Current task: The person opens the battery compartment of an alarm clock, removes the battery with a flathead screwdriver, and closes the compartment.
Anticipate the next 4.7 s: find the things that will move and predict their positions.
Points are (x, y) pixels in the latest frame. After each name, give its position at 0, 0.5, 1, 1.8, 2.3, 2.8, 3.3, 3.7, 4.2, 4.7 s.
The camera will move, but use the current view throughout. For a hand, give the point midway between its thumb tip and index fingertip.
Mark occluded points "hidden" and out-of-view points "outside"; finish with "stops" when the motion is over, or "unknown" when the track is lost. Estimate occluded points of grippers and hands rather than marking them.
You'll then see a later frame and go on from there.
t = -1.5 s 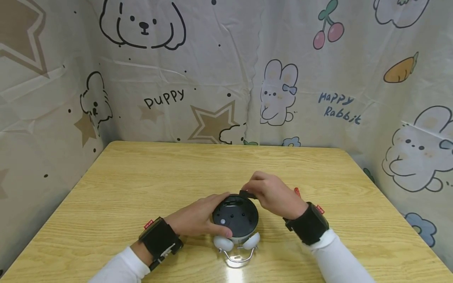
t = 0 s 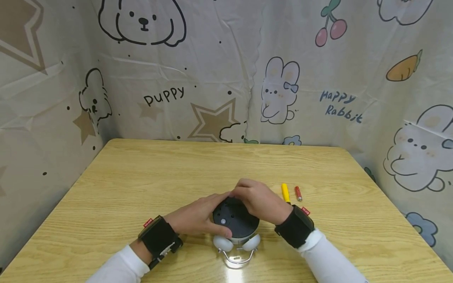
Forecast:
left hand: (230, 208) (230, 208) (229, 208) (229, 208) (230, 208) (229, 208) (228, 209) (227, 219) (217, 228) (221, 232)
right hand: (229, 195) (227, 197) (228, 197) (225, 203) (226, 203) (228, 203) (235, 206) (244, 209) (246, 228) (241, 233)

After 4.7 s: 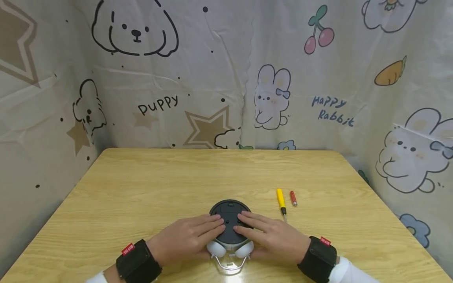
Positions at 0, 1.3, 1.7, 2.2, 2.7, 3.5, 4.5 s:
left hand: (216, 239) (212, 237) (211, 227) (212, 214) (210, 203) (211, 207) (214, 207)
right hand: (236, 240) (238, 239) (240, 234) (242, 213) (238, 207) stops

